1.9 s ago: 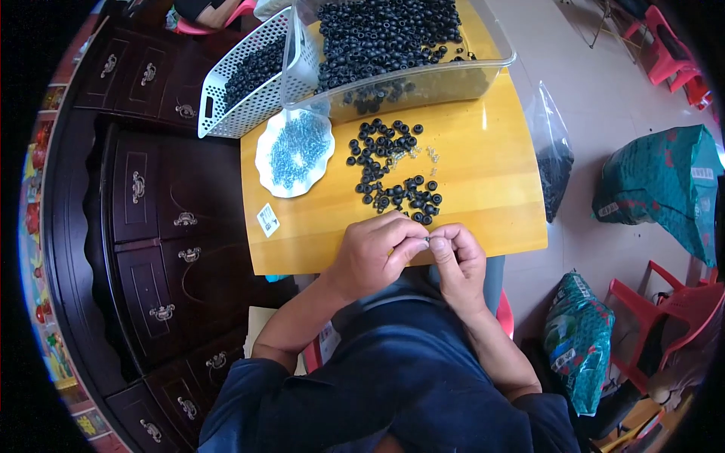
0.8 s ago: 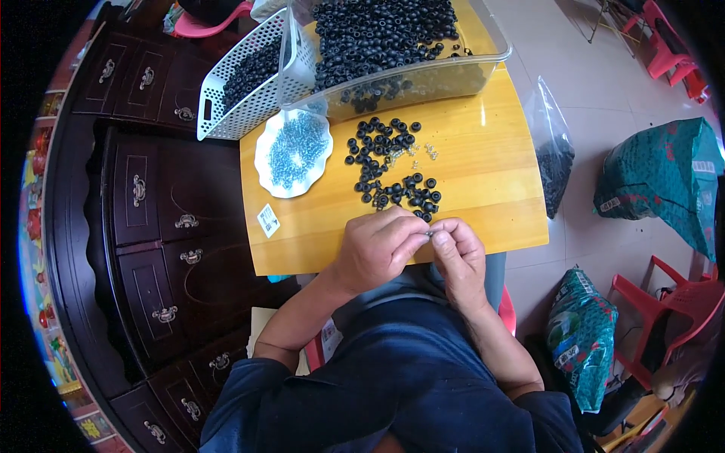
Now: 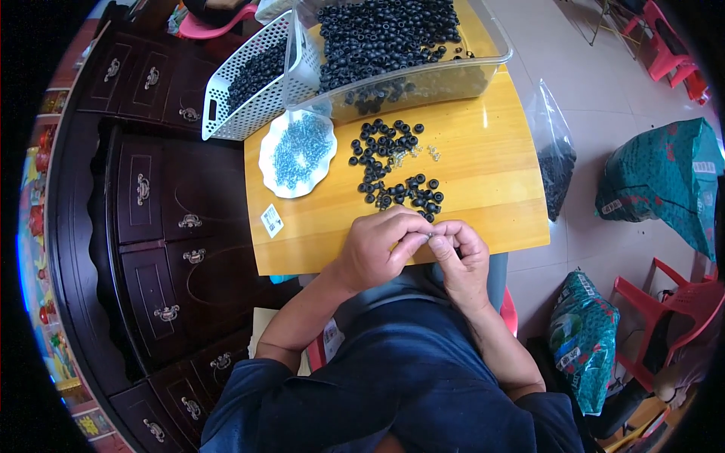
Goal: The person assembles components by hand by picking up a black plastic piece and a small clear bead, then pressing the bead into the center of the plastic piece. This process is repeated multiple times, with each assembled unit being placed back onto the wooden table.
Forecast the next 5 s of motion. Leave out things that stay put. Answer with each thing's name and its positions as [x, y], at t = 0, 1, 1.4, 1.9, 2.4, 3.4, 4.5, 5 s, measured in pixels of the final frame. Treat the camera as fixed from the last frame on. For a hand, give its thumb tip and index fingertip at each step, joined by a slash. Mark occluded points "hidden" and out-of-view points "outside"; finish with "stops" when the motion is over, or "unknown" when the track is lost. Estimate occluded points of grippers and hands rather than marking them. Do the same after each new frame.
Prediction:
black plastic ring: hidden hidden hidden [460, 221] [462, 219] [447, 226] [434, 228] [449, 230]
small metal spring with clear bead: [429, 236] [427, 228] [428, 230] [433, 230] [445, 227] [446, 227] hidden hidden
left hand: [420, 234]/[426, 228] [417, 228]/[417, 221] [419, 230]/[418, 223] [424, 231]/[423, 224] [432, 230]/[434, 223] [439, 230]/[439, 224] [422, 231]/[420, 229] [401, 204]/[400, 195]
right hand: [434, 240]/[432, 234] [458, 220]/[447, 210] [464, 225]/[446, 230] [471, 221]/[457, 210] [479, 224]/[461, 208] [463, 223]/[449, 210] [445, 227]/[437, 219] [463, 229]/[446, 213]

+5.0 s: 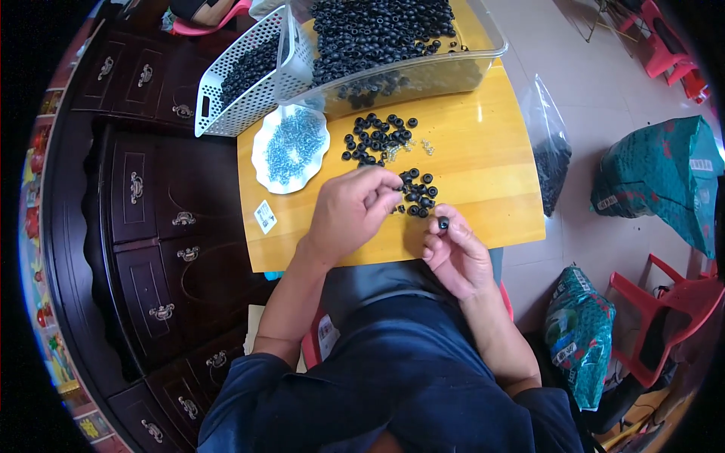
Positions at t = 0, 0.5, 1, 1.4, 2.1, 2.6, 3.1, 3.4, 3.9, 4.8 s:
black plastic ring: [443, 224] [449, 216] [446, 215] [445, 215] [429, 222] [428, 227] [426, 229] [425, 231] [412, 243] [350, 198]
small black plastic plug: hidden hidden hidden [378, 216] [418, 224] [424, 228] [421, 230] [419, 232] hidden hidden
left hand: [394, 198]/[393, 189] [374, 191]/[376, 184] [383, 217]/[382, 211] [374, 220]/[375, 218] [414, 228]/[415, 219] [416, 231]/[419, 222] [413, 235]/[415, 226] [412, 236]/[412, 226] [406, 260]/[420, 237] [359, 214]/[359, 196]
right hand: [458, 223]/[440, 208] [461, 215]/[444, 203] [458, 216]/[441, 203] [457, 217]/[443, 205] [441, 224]/[427, 212] [439, 225]/[429, 220] [437, 228]/[431, 221] [433, 230]/[429, 224] [416, 241]/[428, 233] [425, 243]/[428, 235]

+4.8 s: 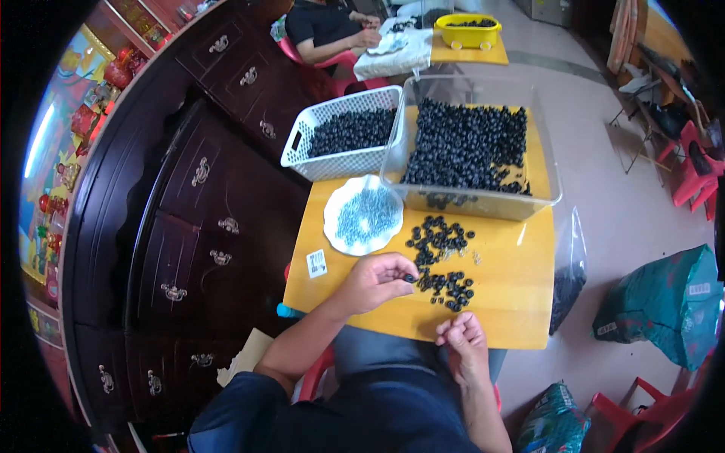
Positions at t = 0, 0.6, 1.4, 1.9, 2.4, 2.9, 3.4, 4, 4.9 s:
black plastic ring: [409, 279] [387, 221] [360, 153] hidden hidden hidden hidden hidden hidden
left hand: [411, 293]/[417, 279] [371, 113]/[373, 107] [364, 162]/[365, 149] [349, 127]/[347, 119] [349, 206]/[352, 207] [416, 271]/[419, 267] [448, 261]/[452, 260] [441, 263]/[446, 257] [438, 263]/[445, 257]
right hand: [453, 330]/[456, 325] [455, 326]/[456, 325] [453, 327]/[453, 326] [457, 327]/[458, 327] [453, 326]/[455, 324] [467, 316]/[469, 310] [465, 317]/[466, 308] [452, 316]/[458, 308] unknown

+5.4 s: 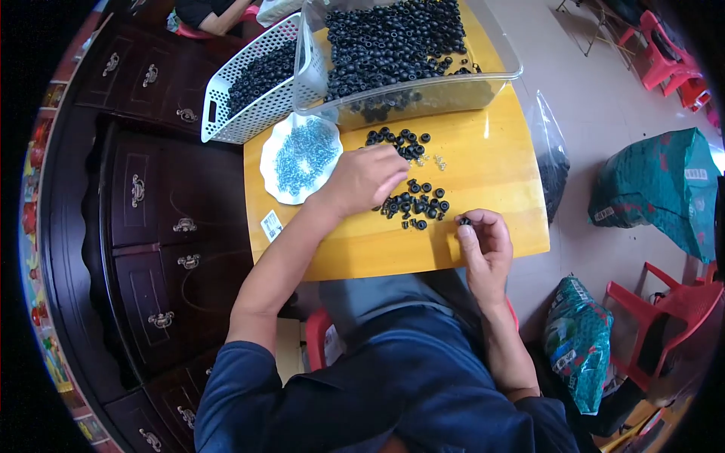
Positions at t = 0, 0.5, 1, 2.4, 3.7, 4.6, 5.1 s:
black plastic ring: [464, 221] hidden hidden hidden hidden [464, 228] [453, 234]
small metal spring with clear bead: hidden [434, 208] [454, 232] [438, 245] [422, 243] [442, 235] [450, 234]
left hand: [401, 174]/[402, 170] [430, 204]/[435, 203] [445, 233]/[452, 228] [392, 190]/[389, 187] [415, 247]/[419, 243] [430, 233]/[435, 226] [440, 234]/[446, 225]
right hand: [463, 229]/[468, 218] [476, 231]/[460, 232] [461, 231]/[450, 234] [442, 248]/[445, 250] [467, 231]/[448, 230] [466, 231]/[462, 216] [461, 237]/[459, 224]

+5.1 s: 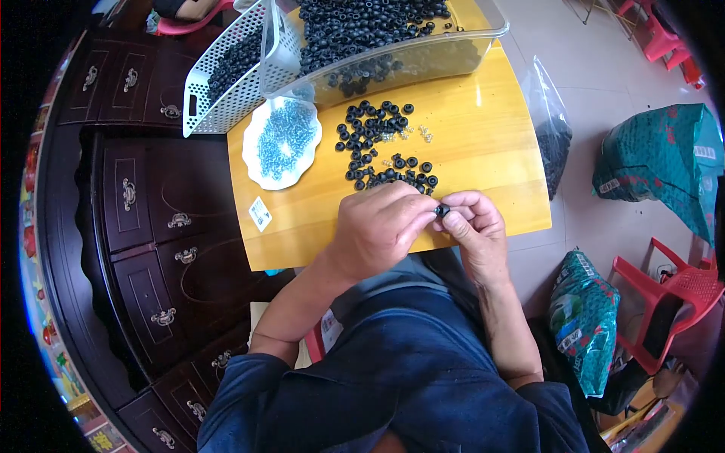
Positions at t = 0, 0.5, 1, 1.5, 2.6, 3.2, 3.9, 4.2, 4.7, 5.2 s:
black plastic ring: [442, 211] [434, 220] [439, 227] [485, 205] [482, 206] [452, 207] [451, 213] stops
small black plastic plug: hidden hidden hidden hidden [353, 168] [400, 189] [445, 217] hidden hidden hidden
left hand: [426, 212]/[431, 203] [420, 221]/[422, 216] [271, 129]/[280, 117] [430, 209]/[432, 194] [340, 170]/[331, 167] [396, 199]/[399, 183] [434, 220]/[443, 211] [437, 219]/[446, 209] [440, 219]/[449, 206] [436, 219]/[439, 209]
right hand: [450, 214]/[448, 200] [441, 222]/[439, 209] [446, 231]/[439, 220] [493, 212]/[487, 193] [490, 211]/[483, 196] [465, 208]/[455, 197] [461, 212]/[452, 204] [458, 213]/[452, 203] stops

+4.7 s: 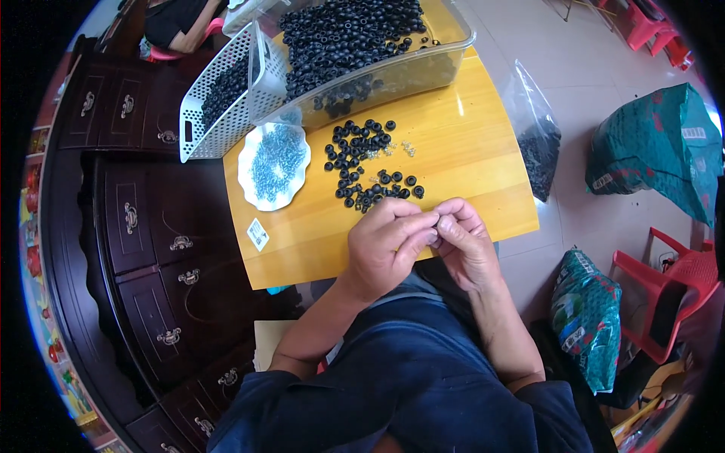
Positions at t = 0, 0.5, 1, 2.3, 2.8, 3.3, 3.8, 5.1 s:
black plastic ring: [433, 222] [431, 221] [432, 222] [419, 240] [424, 250] [428, 246] [422, 245] [321, 180]
left hand: [426, 230]/[433, 217] [422, 230]/[423, 220] [422, 233]/[424, 221] [409, 246]/[419, 224] [421, 259]/[427, 244] [424, 255]/[427, 242] [424, 252]/[426, 240] [323, 193]/[325, 174]
right hand: [444, 220]/[441, 213] [440, 223]/[438, 215] [440, 224]/[441, 215] [431, 237]/[434, 225] [430, 247]/[442, 233] [427, 243]/[447, 234] [429, 244]/[443, 235] [420, 249]/[430, 238]

